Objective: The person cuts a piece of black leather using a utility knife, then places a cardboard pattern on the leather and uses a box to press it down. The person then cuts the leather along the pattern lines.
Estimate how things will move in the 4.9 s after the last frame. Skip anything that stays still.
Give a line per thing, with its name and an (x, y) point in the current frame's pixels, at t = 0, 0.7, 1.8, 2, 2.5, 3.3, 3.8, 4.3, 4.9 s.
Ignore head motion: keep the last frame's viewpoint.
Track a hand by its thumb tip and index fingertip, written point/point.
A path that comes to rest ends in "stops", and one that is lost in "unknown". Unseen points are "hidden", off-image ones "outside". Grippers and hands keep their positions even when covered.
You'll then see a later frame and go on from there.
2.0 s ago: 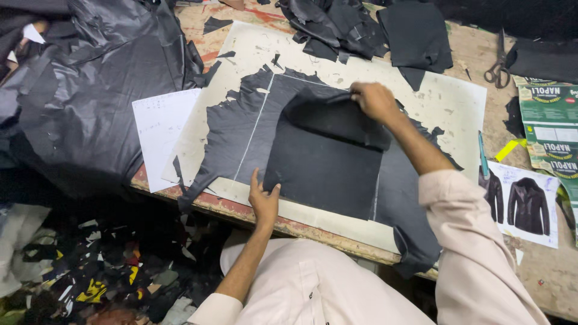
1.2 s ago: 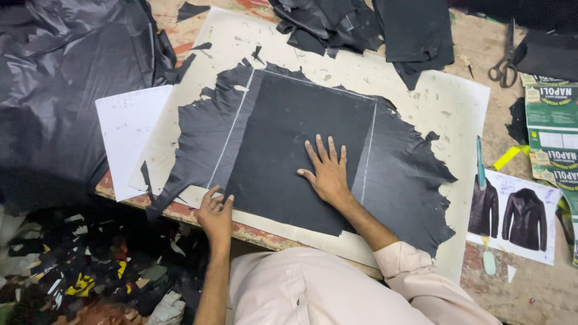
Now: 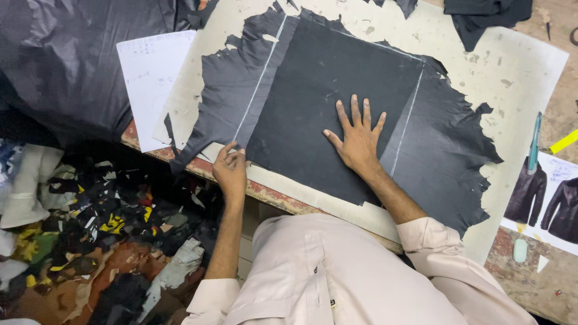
rectangular black leather panel: (330, 108) (330, 109) (428, 168) (358, 132) (320, 131) (316, 108) (316, 107) (316, 108) (317, 112)
left hand: (244, 152)/(236, 143) (253, 152)/(243, 138) (306, 208)/(309, 193) (272, 168)/(268, 156) (258, 174)/(253, 167) (262, 164)/(249, 156) (263, 162)/(248, 155) (257, 162)/(249, 158) (254, 159)/(253, 160)
right hand: (325, 133)/(339, 103) (327, 139)/(341, 108) (478, 42)/(490, 21) (343, 22)/outside (305, 35)/(310, 25) (309, 21)/outside (317, 23)/outside (321, 22)/outside (315, 23)/outside

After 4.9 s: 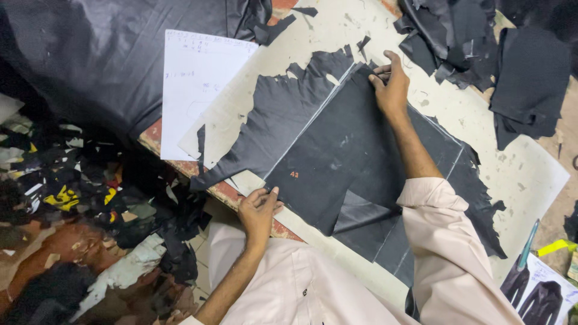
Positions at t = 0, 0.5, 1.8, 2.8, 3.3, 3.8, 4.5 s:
rectangular black leather panel: (352, 162) (356, 160) (357, 158) (371, 164) (372, 168) (364, 163) (368, 169)
left hand: (276, 191)/(272, 190) (275, 192)/(274, 195) (274, 194)/(274, 197) (270, 193)/(267, 196) (267, 193)/(265, 195) (265, 197)/(260, 200) (264, 190)/(260, 192)
right hand: (371, 75)/(384, 49) (371, 73)/(384, 53) (362, 67)/(368, 68) (361, 75)/(368, 66) (363, 77)/(371, 66) (340, 197)/(332, 173) (372, 260)/(380, 252)

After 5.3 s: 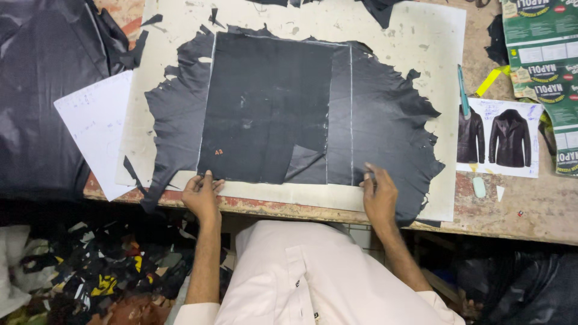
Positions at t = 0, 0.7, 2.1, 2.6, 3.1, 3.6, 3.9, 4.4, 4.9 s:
rectangular black leather panel: (267, 112) (270, 107) (360, 59) (480, 14) stops
teal utility knife: (463, 92) (463, 92) (463, 92) (463, 92) (463, 92) (457, 81) (382, 63) (213, 49) (203, 51)
left hand: (209, 172)/(206, 174) (208, 166)/(208, 170) (357, 236)/(366, 217) unknown
right hand: (367, 177)/(367, 165) (314, 189)/(307, 178) (388, 33)/(403, 24) (462, 59)/(464, 48) (452, 105)/(464, 88) (465, 84)/(469, 87) (386, 80)/(393, 73) (232, 67)/(238, 50) (230, 67)/(231, 49)

